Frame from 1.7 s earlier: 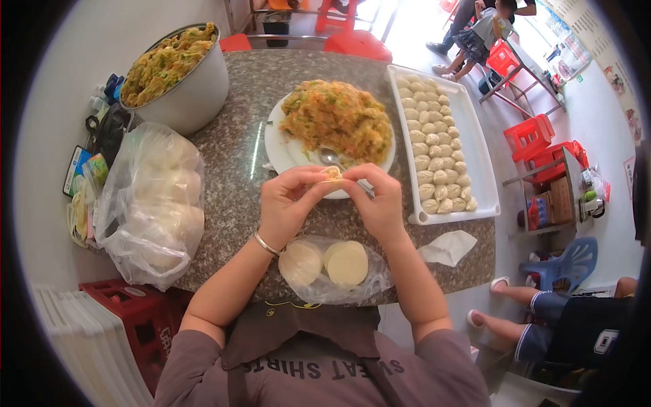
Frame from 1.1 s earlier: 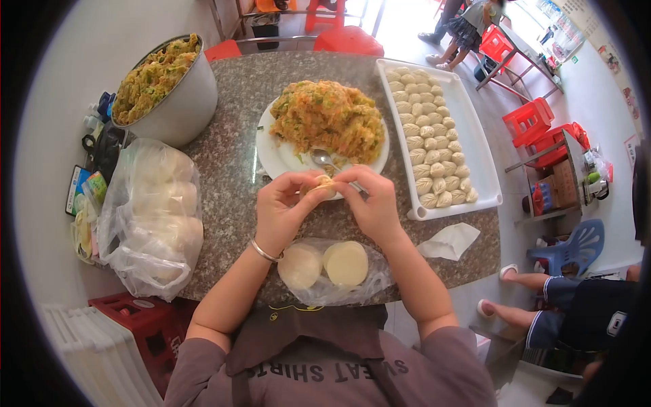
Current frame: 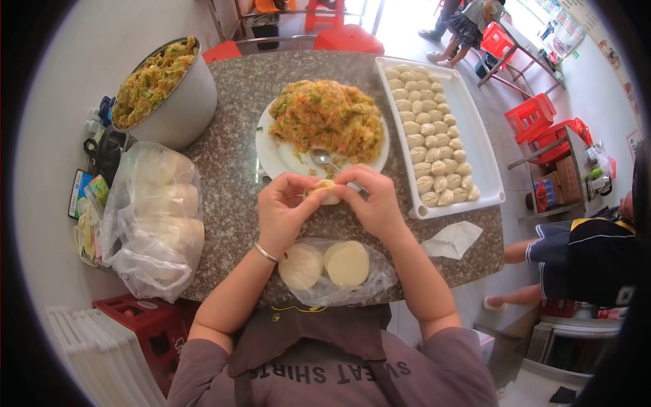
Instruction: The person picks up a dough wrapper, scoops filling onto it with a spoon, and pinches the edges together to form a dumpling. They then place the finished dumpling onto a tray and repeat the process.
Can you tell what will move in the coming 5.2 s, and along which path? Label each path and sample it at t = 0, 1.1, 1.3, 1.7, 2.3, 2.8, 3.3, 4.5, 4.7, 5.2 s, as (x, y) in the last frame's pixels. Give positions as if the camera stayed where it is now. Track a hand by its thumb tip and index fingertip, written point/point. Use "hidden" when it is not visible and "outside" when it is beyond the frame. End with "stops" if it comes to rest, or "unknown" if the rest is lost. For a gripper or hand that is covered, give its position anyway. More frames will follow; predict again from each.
pleated dumpling: (327, 191) (333, 197) (334, 196) (332, 197) (333, 202) (335, 204) (331, 202) (333, 187) (332, 186) (504, 179)
left hand: (320, 193)/(320, 181) (324, 195)/(325, 188) (322, 193)/(323, 185) (325, 196)/(326, 189) (325, 197)/(327, 190) (325, 199)/(326, 193) (321, 194)/(321, 191) (313, 181)/(335, 173) (321, 189)/(328, 169) (346, 267)/(354, 250)
right hand: (338, 188)/(342, 183) (338, 188)/(341, 184) (340, 186)/(344, 183) (336, 190)/(340, 187) (336, 191)/(340, 187) (340, 191)/(344, 186) (336, 192)/(342, 188) (344, 175)/(343, 170) (329, 208)/(332, 186) (494, 183)/(504, 170)

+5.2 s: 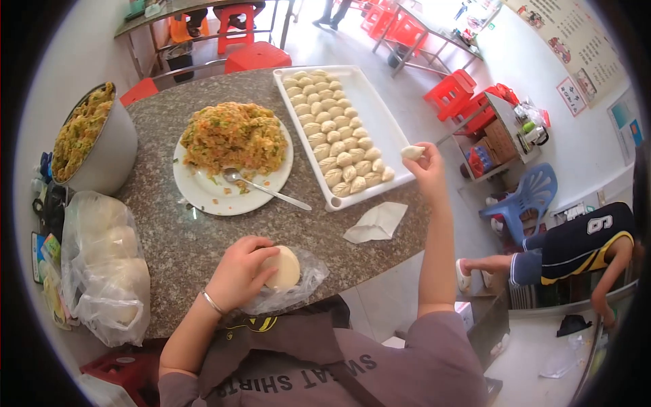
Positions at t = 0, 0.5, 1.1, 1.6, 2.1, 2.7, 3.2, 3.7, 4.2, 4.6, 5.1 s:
pleated dumpling: (412, 153) (398, 169) stops
dumpling wrapper: hidden (279, 264) (204, 250) (201, 241) (215, 238) (206, 226) (197, 222) (196, 229) (200, 188) (226, 180) (243, 188)
metal spoon: (263, 189) (263, 189) (252, 186) (251, 184) (261, 187) (227, 225) (218, 212) (215, 229) (251, 186) (234, 180) (234, 180)
left hand: (273, 270)/(276, 252) (274, 267)/(272, 258) (193, 246)/(197, 235) (188, 238)/(196, 225) (195, 234)/(212, 223) (183, 218)/(204, 205) (174, 215)/(197, 206) (170, 219)/(194, 209) (206, 193)/(203, 169) (225, 189)/(221, 168) (239, 201)/(239, 190)
right hand: (404, 159)/(412, 144) (401, 168)/(401, 160) (274, 210)/(269, 183) (280, 205)/(272, 193) (284, 202)/(278, 189) (263, 242)/(251, 227) (250, 227)/(240, 215) (252, 239)/(237, 226) (278, 197)/(269, 183) (247, 180)/(245, 171) (252, 185)/(252, 183)

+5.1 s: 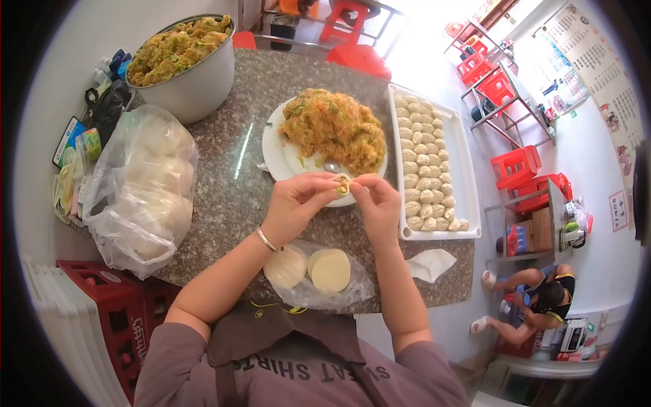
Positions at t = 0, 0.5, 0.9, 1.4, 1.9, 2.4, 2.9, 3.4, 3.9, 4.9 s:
dumpling wrapper: (341, 185) (340, 192) (340, 188) (333, 192) (336, 196) (343, 201) (339, 195) (341, 198) (344, 199) (343, 203)
left hand: (333, 196)/(338, 186) (333, 202)/(336, 192) (330, 194)/(333, 185) (329, 195)/(329, 184) (328, 197)/(330, 188) (333, 204)/(339, 198) (330, 190)/(323, 175) (330, 199)/(332, 190) stops

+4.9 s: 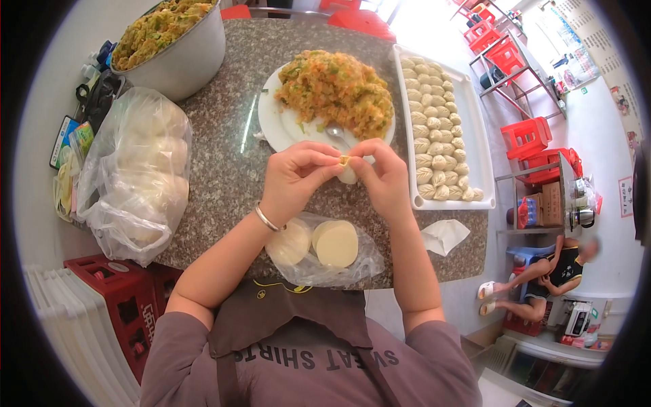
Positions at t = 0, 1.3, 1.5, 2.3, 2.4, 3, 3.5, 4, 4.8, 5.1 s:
dumpling wrapper: (347, 170) (345, 170) (347, 173) (345, 176) (344, 176) (347, 173) (345, 173) (403, 178) (462, 182) (474, 183)
metal spoon: (345, 141) (345, 141) (345, 141) (345, 141) (345, 141) (345, 141) (345, 141) (345, 141) (345, 141) (360, 159)
left hand: (336, 170)/(337, 162) (336, 166)/(336, 160) (335, 171)/(339, 164) (326, 160)/(330, 159) (326, 159)/(330, 159) (333, 164)/(339, 156) (329, 153)/(352, 156) (358, 195)/(363, 169) (336, 247)/(337, 235) (341, 247)/(341, 238)
right hand: (351, 159)/(354, 158) (347, 162)/(350, 160) (352, 160)/(356, 160) (351, 162)/(358, 159) (348, 165)/(354, 163) (348, 163)/(357, 162) (362, 162)/(359, 155) (392, 194)/(397, 164) (456, 178)/(456, 161) (367, 186)/(371, 164)

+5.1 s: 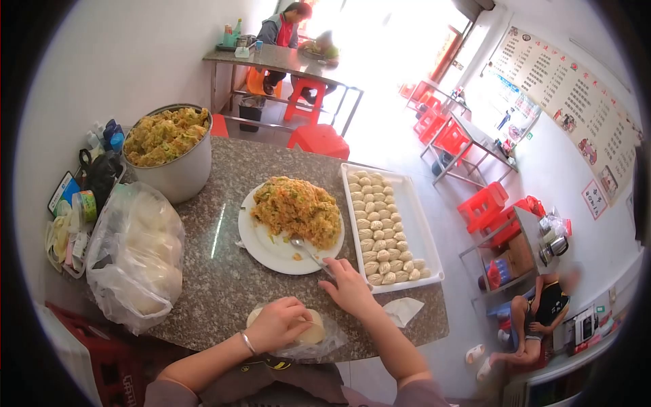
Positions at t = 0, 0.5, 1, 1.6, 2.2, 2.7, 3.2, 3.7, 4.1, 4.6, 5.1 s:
dumpling wrapper: (309, 327) (264, 283) (265, 284) (273, 287) (274, 275) (264, 262) (267, 246) (265, 245) (261, 242) (279, 250) (286, 255)
metal spoon: (316, 259) (337, 242) (321, 261) (321, 260) (297, 278) (291, 277) (299, 261) (296, 254) (308, 253) (289, 245) (289, 245)
left hand: (308, 324)/(307, 318) (254, 282)/(262, 273) (252, 280)/(264, 272) (260, 283)/(273, 277) (256, 263)/(274, 260) (247, 251)/(266, 248) (254, 231)/(270, 229) (248, 229)/(269, 229) (265, 246)/(270, 231) (278, 260)/(278, 242) (282, 262)/(284, 255)
right hand: (324, 280)/(326, 263) (349, 264)/(346, 252) (334, 279)/(331, 268) (333, 275)/(331, 267) (322, 300)/(315, 289) (321, 292)/(310, 286) (325, 286)/(319, 272) (322, 279)/(315, 267) (331, 270)/(327, 259) (295, 251)/(294, 246) (297, 255)/(299, 253)

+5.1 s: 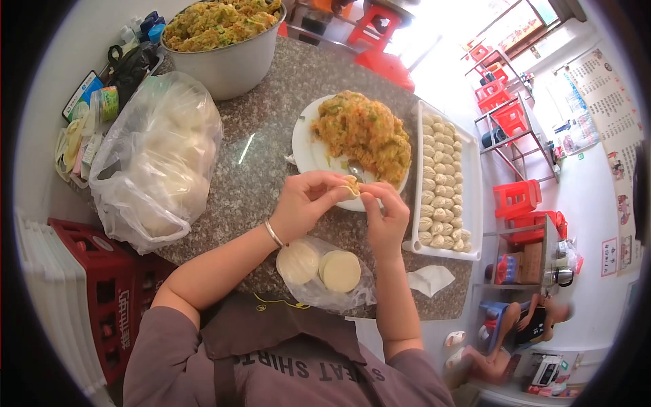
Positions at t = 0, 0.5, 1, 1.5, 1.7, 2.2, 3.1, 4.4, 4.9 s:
dumpling wrapper: (350, 187) (351, 194) (355, 197) (357, 202) (351, 198) (354, 202) (351, 205) (351, 211) (350, 210)
left hand: (343, 195)/(348, 187) (345, 201)/(345, 194) (347, 206)/(348, 196) (347, 206)/(350, 200) (343, 203)/(342, 197) (345, 205)/(345, 201) (348, 205)/(347, 196) stops

